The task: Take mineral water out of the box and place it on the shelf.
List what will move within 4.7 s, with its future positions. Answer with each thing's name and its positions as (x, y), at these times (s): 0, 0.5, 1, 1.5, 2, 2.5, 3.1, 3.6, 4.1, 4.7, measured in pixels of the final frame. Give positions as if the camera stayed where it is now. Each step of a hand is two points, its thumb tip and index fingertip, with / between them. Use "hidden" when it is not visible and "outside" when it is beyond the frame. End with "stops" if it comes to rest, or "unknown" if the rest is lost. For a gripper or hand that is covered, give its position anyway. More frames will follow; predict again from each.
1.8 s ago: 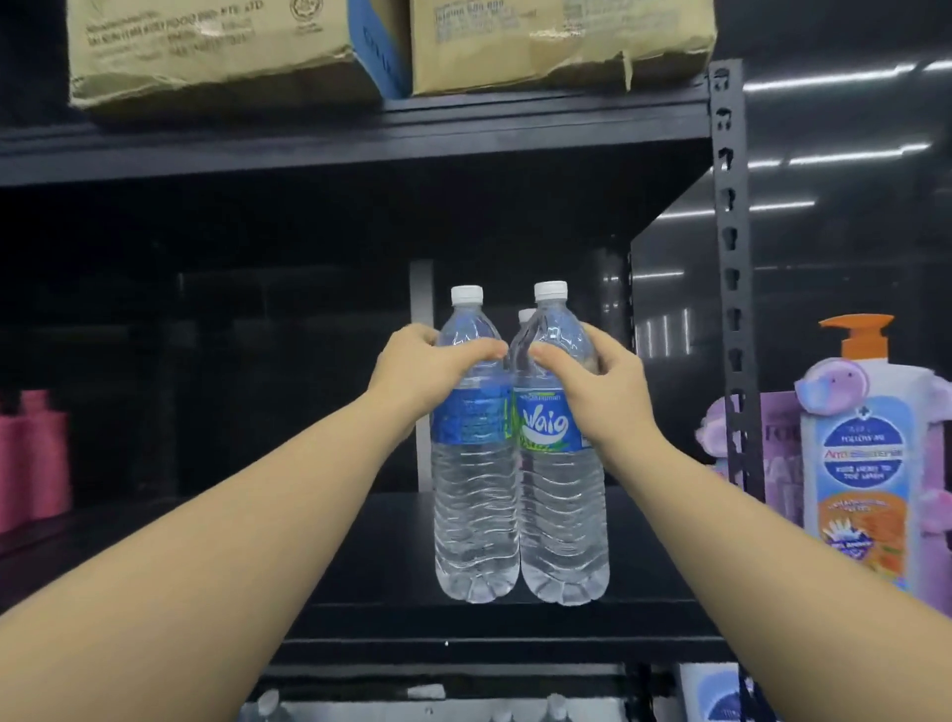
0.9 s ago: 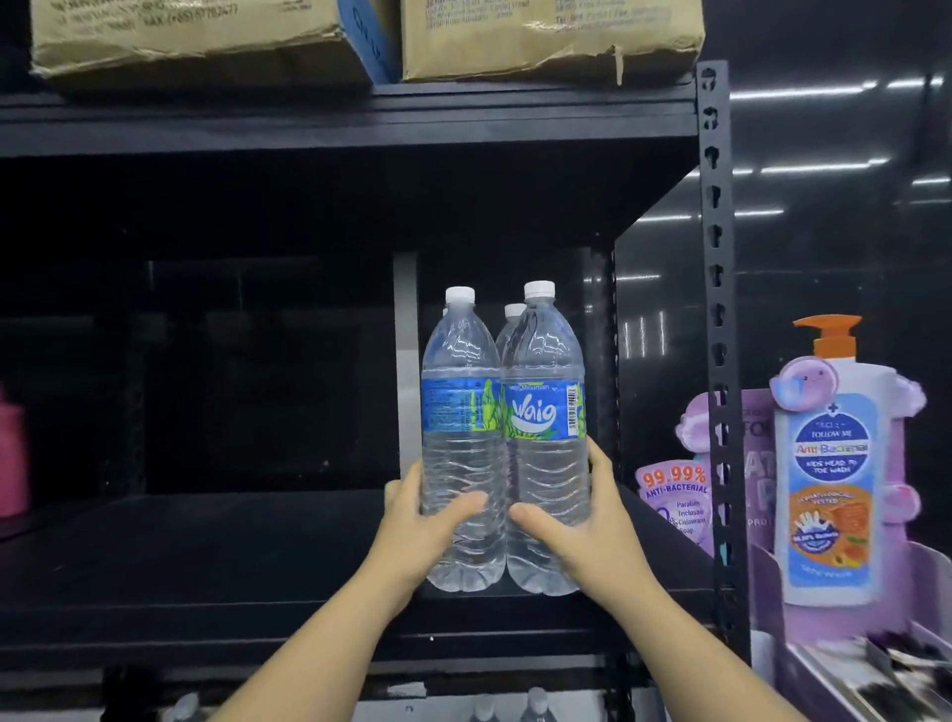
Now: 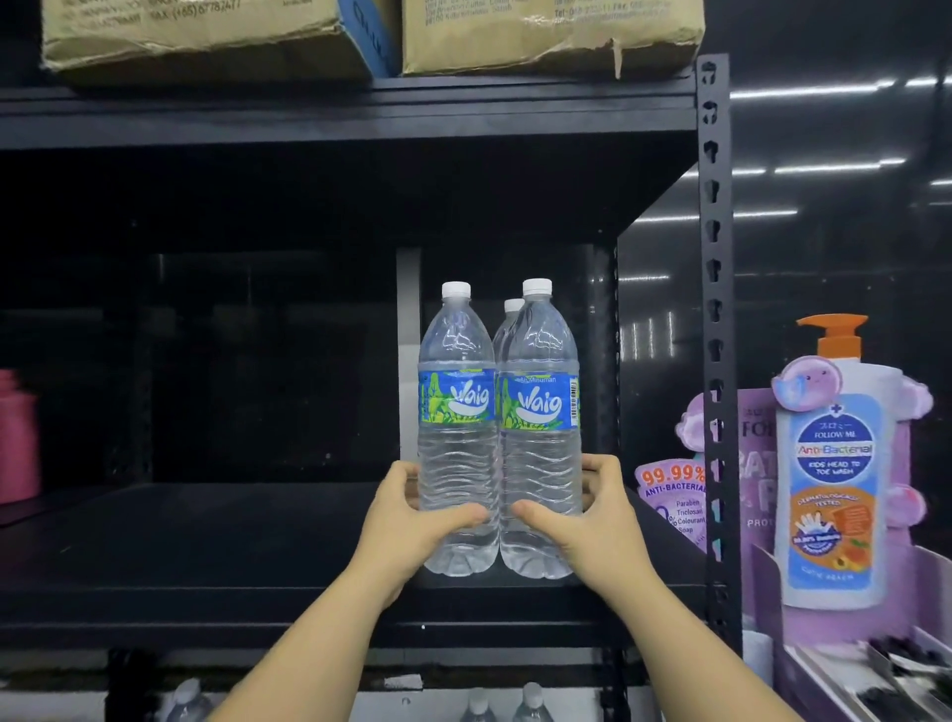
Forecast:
left hand: (487, 525)/(443, 479) (478, 523)/(440, 479) (473, 515)/(431, 476) (479, 509)/(429, 471) (471, 505)/(436, 467) (480, 505)/(432, 470) (472, 517)/(402, 466) outside unknown
right hand: (514, 517)/(565, 467) (511, 525)/(555, 465) (511, 514)/(556, 470) (511, 509)/(553, 467) (510, 501)/(550, 462) (515, 499)/(548, 461) (516, 502)/(560, 451) outside outside unknown

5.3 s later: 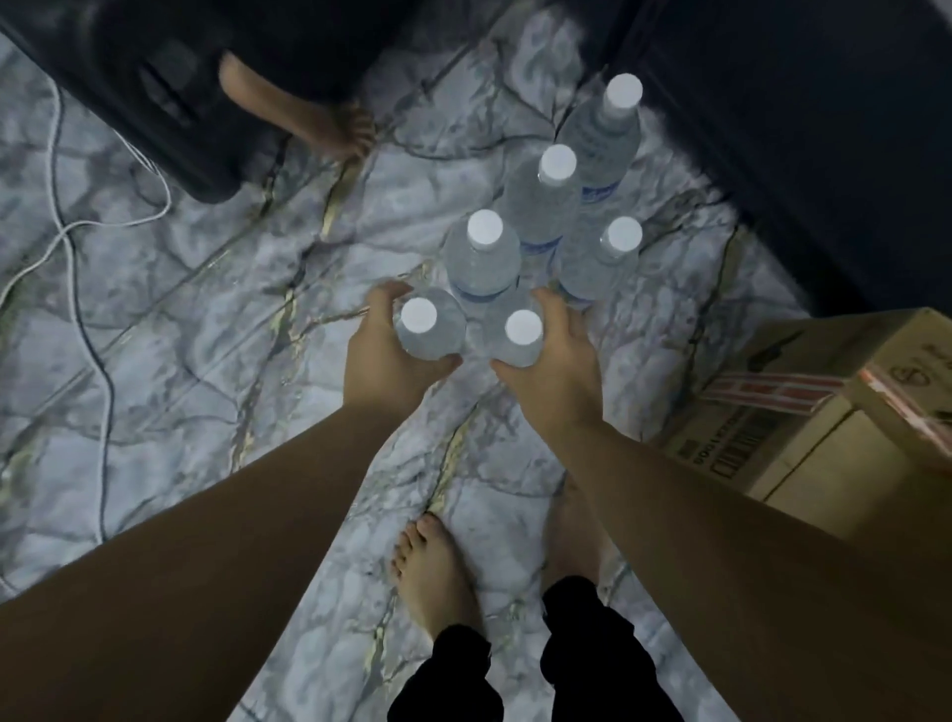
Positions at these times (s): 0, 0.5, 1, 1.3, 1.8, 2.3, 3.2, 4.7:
large water bottle with blue-green label: (515, 327) (570, 357) hidden hidden hidden hidden hidden hidden
left hand: (461, 360)/(410, 298) (431, 396)/(369, 302) unknown
right hand: (491, 368)/(531, 300) (521, 386)/(589, 297) unknown

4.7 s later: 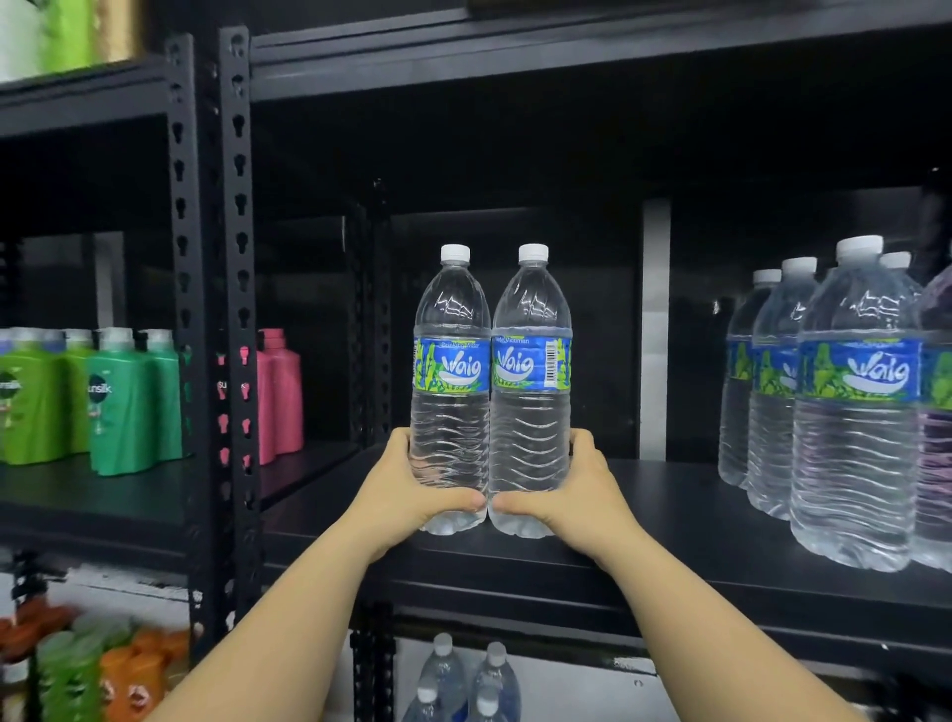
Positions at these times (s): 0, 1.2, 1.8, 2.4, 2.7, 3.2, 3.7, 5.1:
large water bottle with blue-green label: (451, 392) (444, 385) (451, 374) (453, 373) stops
large water bottle with blue-green label: (531, 393) (515, 387) (513, 377) stops
left hand: (482, 511)/(438, 447) (462, 478)/(436, 429) (463, 455)/(460, 429) (472, 448)/(455, 426) (472, 450)/(447, 428) (451, 461)/(426, 444) (440, 646)/(392, 543) unknown
right hand: (495, 507)/(544, 446) (494, 488)/(535, 440) (493, 461)/(527, 418) (493, 459)/(518, 423) (494, 462)/(503, 437) (506, 476)/(533, 449) (493, 638)/(524, 542) unknown

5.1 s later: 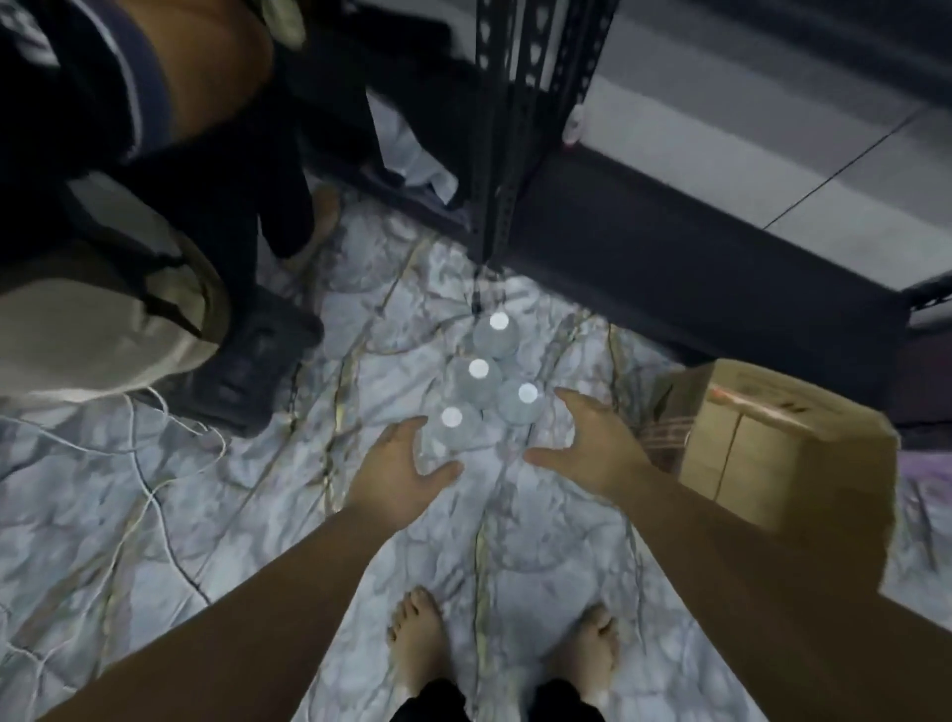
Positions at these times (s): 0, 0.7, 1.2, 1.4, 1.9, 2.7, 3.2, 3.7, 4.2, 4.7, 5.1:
large water bottle with blue-green label: (455, 429) (460, 422) (455, 420) (454, 397) hidden hidden hidden hidden hidden hidden hidden
large water bottle with blue-green label: (519, 403) (519, 401) (554, 410) (617, 389) hidden hidden hidden hidden hidden hidden hidden
left hand: (462, 467)/(424, 422) (475, 444)/(455, 398) (470, 441)/(451, 381) (475, 428)/(447, 329) unknown
right hand: (522, 455)/(548, 392) (506, 420)/(526, 382) (537, 426)/(562, 383) (595, 417)/(629, 358) unknown

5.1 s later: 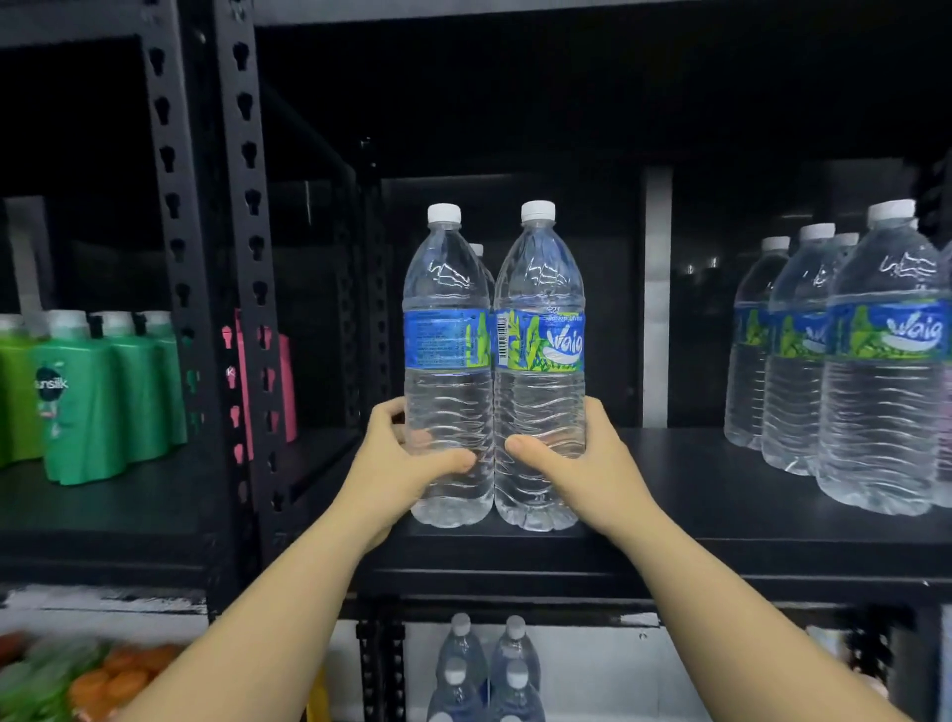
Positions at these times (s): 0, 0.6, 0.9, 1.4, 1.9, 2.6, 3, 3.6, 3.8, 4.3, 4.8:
large water bottle with blue-green label: (448, 369) (453, 368) (455, 366) (455, 366) (452, 366) (464, 362) (465, 360) (467, 359) (468, 359) stops
left hand: (474, 468)/(423, 404) (493, 470)/(440, 422) (484, 464)/(432, 416) (472, 466)/(438, 422) (473, 465)/(445, 425) (483, 439)/(443, 412) (483, 431)/(445, 409) (483, 430)/(447, 403) (483, 431)/(443, 402) (486, 492)/(446, 445) outside
right hand: (509, 446)/(545, 408) (510, 445)/(545, 410) (520, 454)/(554, 402) (513, 469)/(570, 409) (523, 460)/(570, 409) (524, 441)/(552, 413) (530, 433)/(548, 403) (533, 429)/(559, 409) (533, 433)/(560, 403) (555, 477)/(571, 451) outside

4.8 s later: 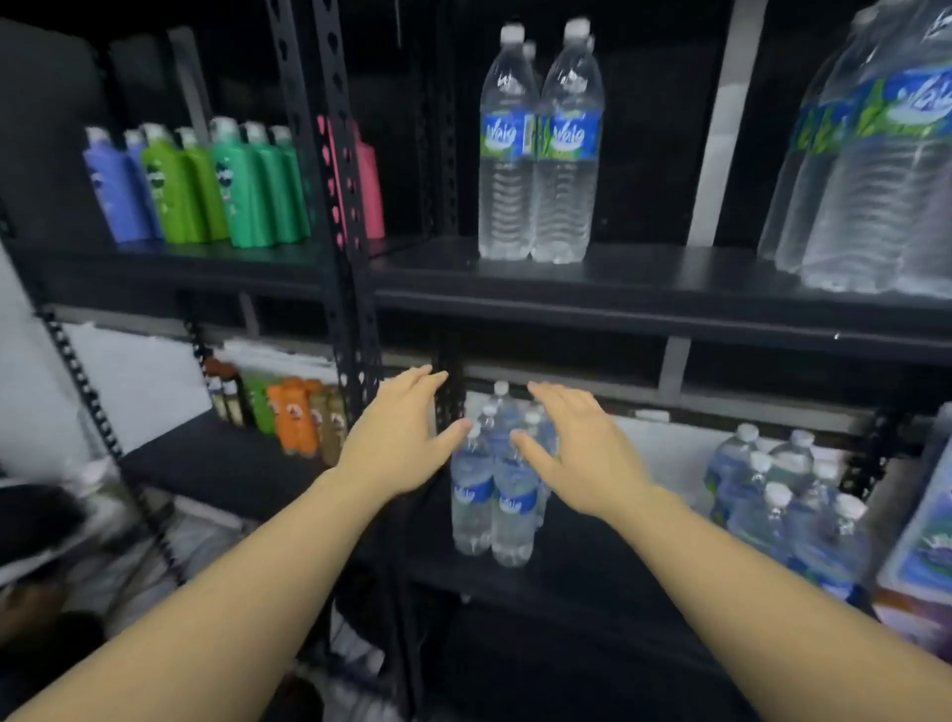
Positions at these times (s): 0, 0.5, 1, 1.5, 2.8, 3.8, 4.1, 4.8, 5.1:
large water bottle with blue-green label: hidden outside outside outside outside (476, 503) (484, 392) (463, 130) (473, 135)
large water bottle with blue-green label: hidden outside outside outside outside (625, 511) (624, 389) (552, 133) (547, 129)
left hand: (470, 417)/(442, 366) outside/(379, 674) outside outside outside (464, 412)/(459, 408) (479, 295)/(470, 295) (481, 20)/(468, 38) (488, 37)/(478, 50)
right hand: (517, 427)/(533, 376) (481, 693)/(502, 634) outside outside outside (614, 436)/(638, 410) (612, 300)/(666, 281) (536, 9)/(588, 16) (531, 22)/(574, 23)

